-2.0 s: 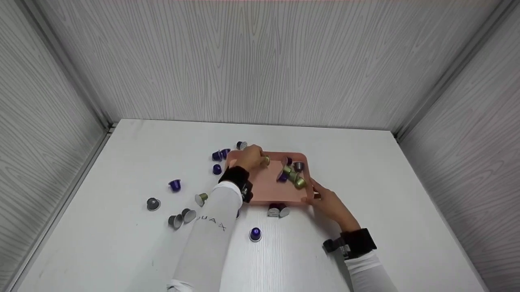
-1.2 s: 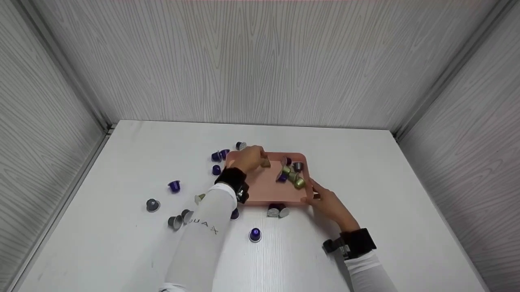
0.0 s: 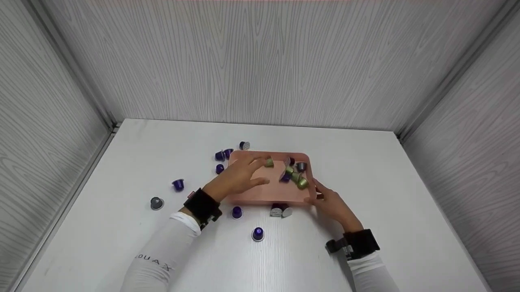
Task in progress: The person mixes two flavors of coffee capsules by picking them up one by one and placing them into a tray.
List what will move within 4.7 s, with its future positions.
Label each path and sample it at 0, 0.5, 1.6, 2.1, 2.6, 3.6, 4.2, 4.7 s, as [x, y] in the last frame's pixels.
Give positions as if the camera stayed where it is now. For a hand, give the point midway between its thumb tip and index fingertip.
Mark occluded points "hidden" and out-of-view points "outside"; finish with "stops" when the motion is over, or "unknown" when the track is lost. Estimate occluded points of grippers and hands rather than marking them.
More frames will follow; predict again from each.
purple coffee capsule: [237, 212] [237, 212] [237, 212] hidden hidden [236, 208] [243, 192] [253, 175]
left hand: [266, 168] [263, 182] [246, 222] [239, 224] [230, 211] [232, 203] [241, 189] [251, 171]

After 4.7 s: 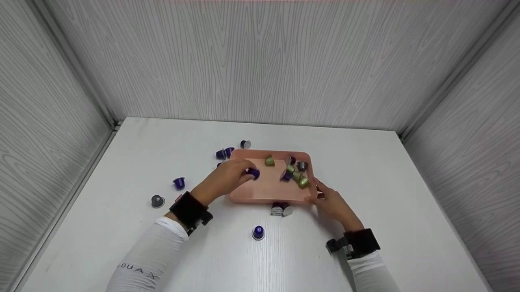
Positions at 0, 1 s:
purple coffee capsule: [254, 174] [268, 155]
left hand: [252, 170] [264, 151]

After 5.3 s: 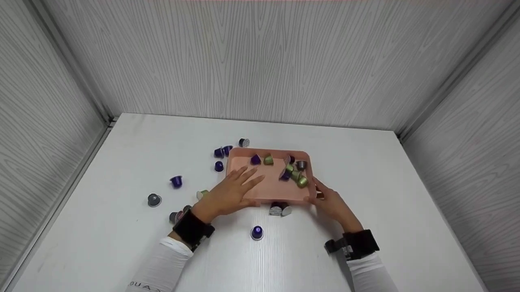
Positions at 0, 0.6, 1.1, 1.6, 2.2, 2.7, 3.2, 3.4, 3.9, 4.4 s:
purple coffee capsule: [257, 233] [257, 233] [257, 233] [257, 233] [257, 232] [258, 225] [258, 210] [260, 201] [264, 182] [267, 171]
left hand: [258, 185] [261, 203] [262, 218] [260, 225] [252, 227] [256, 221] [257, 205] [257, 198] [261, 178] [265, 166]

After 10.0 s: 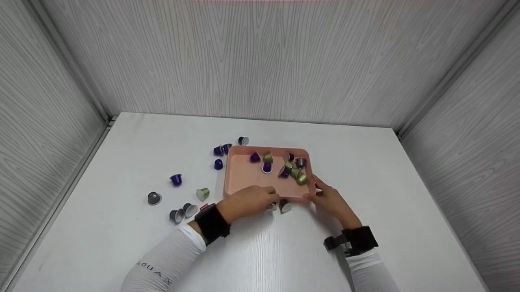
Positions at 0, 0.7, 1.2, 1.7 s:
dark coffee capsule with striped foil lid: [273, 204] [271, 178] [259, 165] [255, 160]
left hand: [272, 201] [270, 176] [259, 163] [257, 155]

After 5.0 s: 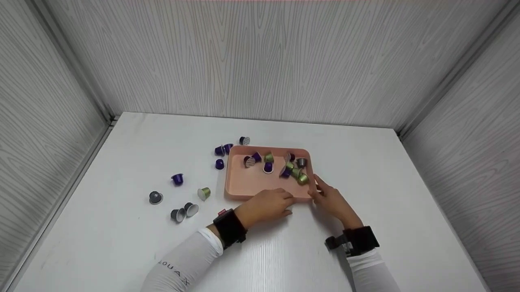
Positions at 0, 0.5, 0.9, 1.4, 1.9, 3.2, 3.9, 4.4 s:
dark coffee capsule with silver lid: [287, 211] [288, 214] [287, 214] [287, 215] [288, 209] [273, 176] [263, 167] [258, 168]
left hand: [290, 203] [289, 208] [287, 208] [285, 210] [286, 205] [272, 174] [259, 164] [261, 162]

